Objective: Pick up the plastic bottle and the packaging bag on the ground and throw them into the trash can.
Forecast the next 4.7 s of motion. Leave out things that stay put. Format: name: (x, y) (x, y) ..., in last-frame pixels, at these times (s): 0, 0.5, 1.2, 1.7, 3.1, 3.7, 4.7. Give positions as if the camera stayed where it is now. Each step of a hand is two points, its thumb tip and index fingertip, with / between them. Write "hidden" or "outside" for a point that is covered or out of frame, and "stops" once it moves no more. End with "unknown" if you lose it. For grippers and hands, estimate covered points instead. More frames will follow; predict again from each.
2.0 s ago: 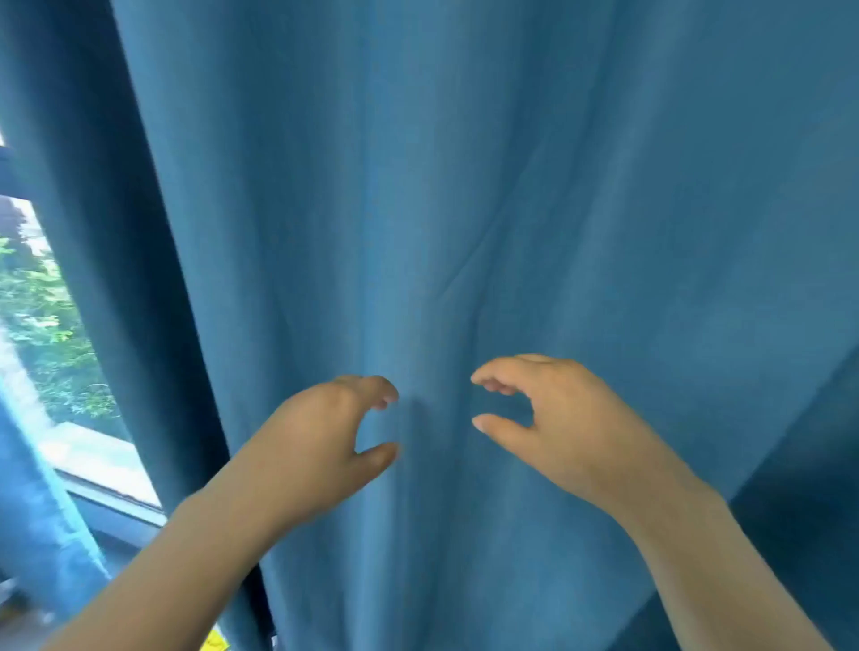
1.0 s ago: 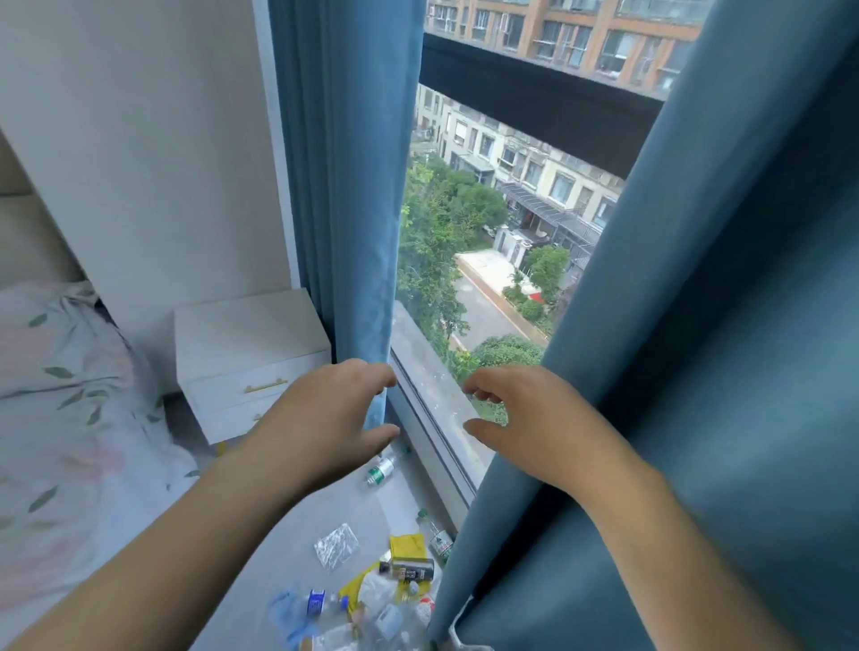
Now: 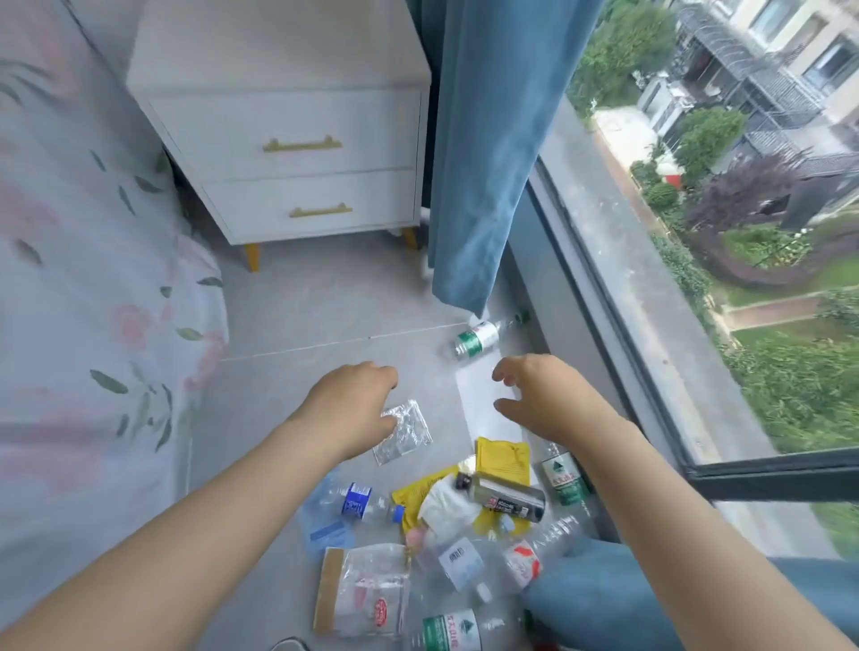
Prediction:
clear water bottle with green label and cap: (483, 336) (483, 336) (483, 336) (489, 346) (518, 480) stops
clear plastic bag bunched with tissue and yellow wrapper: (401, 432) (401, 432) (404, 424) (405, 427) (439, 509) (447, 519) (439, 520)
left hand: (394, 411)/(392, 381) (397, 428)/(396, 409) (402, 432)/(394, 405) (405, 436)/(397, 406) (441, 495)/(429, 488) (461, 546)/(443, 473) (442, 522)/(436, 495)
right hand: (498, 395)/(492, 371) (478, 408)/(475, 383) (463, 374)/(460, 340) (477, 372)/(473, 346) (472, 459)/(505, 437) (475, 455)/(505, 436) (475, 455)/(507, 426)

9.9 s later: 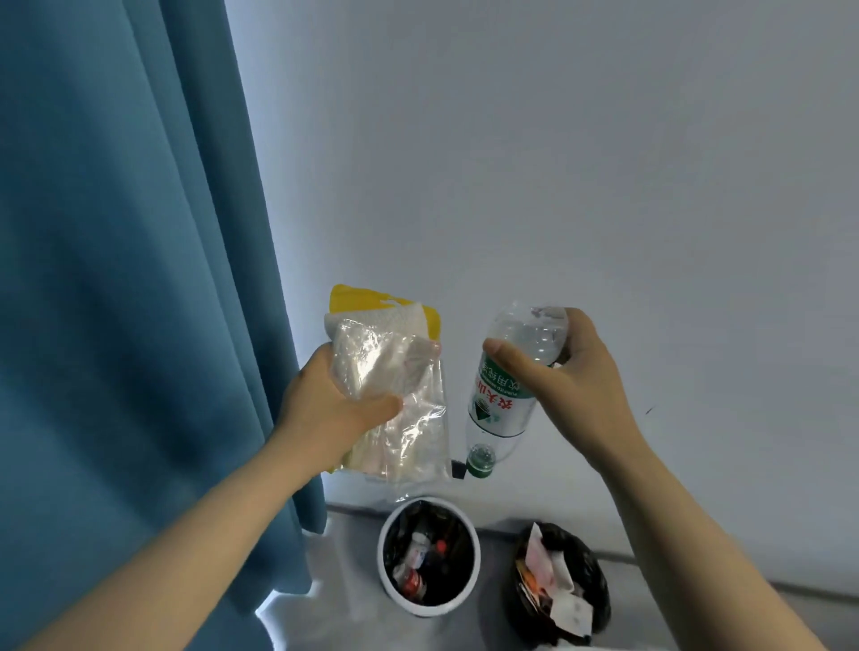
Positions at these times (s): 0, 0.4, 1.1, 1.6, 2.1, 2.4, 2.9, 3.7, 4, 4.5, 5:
clear water bottle with green label and cap: (510, 387) (497, 457) (460, 551) (448, 573) (429, 583) stops
clear plastic bag bunched with tissue and yellow wrapper: (389, 389) (402, 459) (386, 555) (384, 571) (412, 563) (458, 563) (516, 578) (564, 553) (548, 563) (550, 561) (558, 537)
left hand: (399, 399)/(372, 362) (412, 458)/(391, 442) (390, 556)/(368, 543) (387, 572)/(369, 562) (415, 563)/(401, 547) (462, 567)/(457, 547) (512, 576)/(497, 571) (505, 592)/(499, 577) (498, 599)/(493, 587) (496, 595)/(492, 582) (506, 557)/(503, 546)
right hand: (493, 344)/(523, 318) (494, 445)/(512, 415) (453, 537)/(467, 514) (443, 564)/(453, 546) (444, 551)/(452, 548) (468, 554)/(469, 554) (525, 575)/(531, 564) (579, 565)/(577, 559) (551, 572)/(557, 574) (549, 571)/(556, 567) (564, 567)/(563, 553)

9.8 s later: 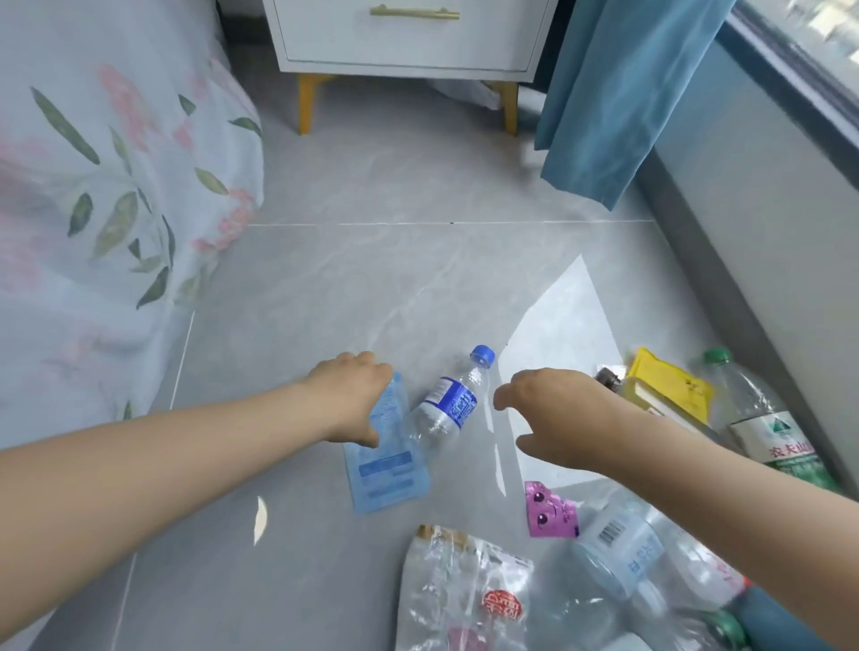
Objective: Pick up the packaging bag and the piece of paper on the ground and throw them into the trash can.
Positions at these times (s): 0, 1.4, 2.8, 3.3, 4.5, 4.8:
light blue pouch bunched with clear brown-edged bag: (384, 454) outside outside (529, 641) (546, 548) (549, 536)
yellow packaging bag with black lettering: (667, 385) (667, 385) (667, 385) (667, 385) (598, 441) (613, 423)
small pink packet with cartoon face: (550, 511) (550, 511) (558, 513) (645, 470) (592, 478) (592, 478)
dark bottle with black cap: (651, 403) (651, 403) (651, 403) (651, 403) (683, 413) (736, 383)
left hand: (379, 438)/(378, 389) (485, 629)/(455, 584) (461, 614)/(447, 548) (477, 586)/(458, 548) (482, 518)/(478, 490) (483, 506)/(480, 481)
right hand: (516, 419)/(486, 389) (594, 539)/(588, 505) (553, 523)/(553, 487) (620, 473)/(633, 469) (593, 472)/(606, 410) (616, 452)/(650, 382)

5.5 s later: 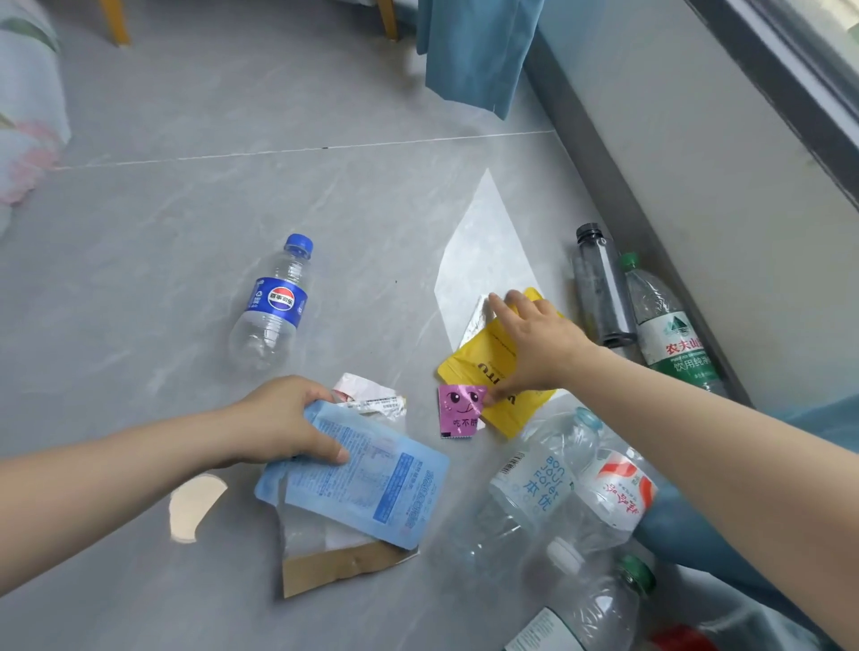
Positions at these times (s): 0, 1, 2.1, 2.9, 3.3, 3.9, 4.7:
light blue pouch bunched with clear brown-edged bag: (362, 477) (352, 476) (357, 470) (353, 29) hidden hidden hidden
yellow packaging bag with black lettering: (497, 368) (543, 380) (535, 390) outside hidden hidden hidden
small pink packet with cartoon face: (460, 409) (452, 371) (522, 366) outside hidden hidden hidden
left hand: (347, 460)/(344, 436) (338, 458)/(337, 430) (342, 454)/(338, 431) outside unknown
right hand: (482, 404)/(492, 292) (452, 387)/(479, 372) (518, 382)/(536, 374) outside unknown

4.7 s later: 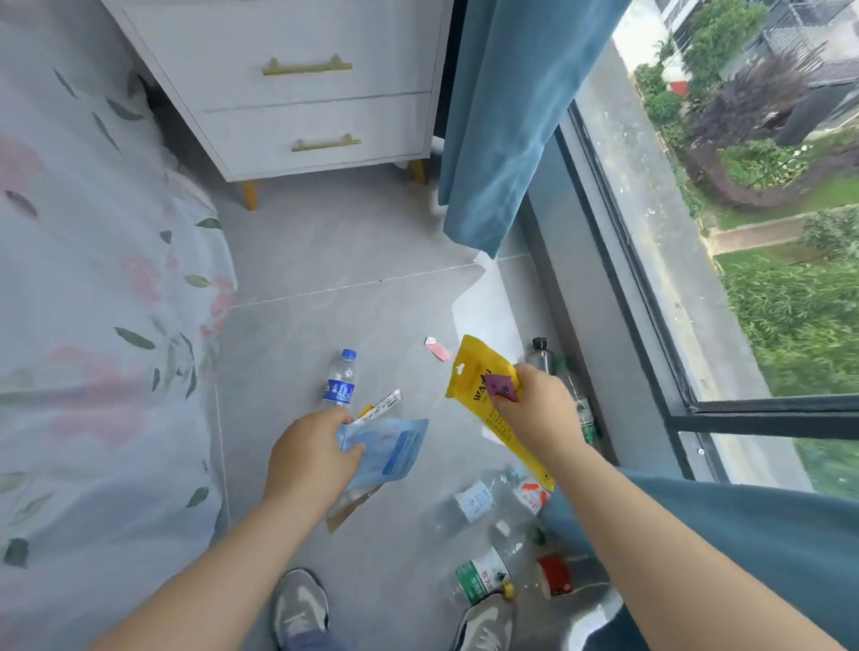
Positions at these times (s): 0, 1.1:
light blue pouch bunched with clear brown-edged bag: (380, 452) (379, 419)
yellow packaging bag with black lettering: (497, 403) (431, 367)
small pink packet with cartoon face: (501, 387) (440, 361)
left hand: (351, 439)/(350, 442) (367, 406)/(362, 398)
right hand: (499, 385)/(515, 397) (440, 357)/(447, 365)

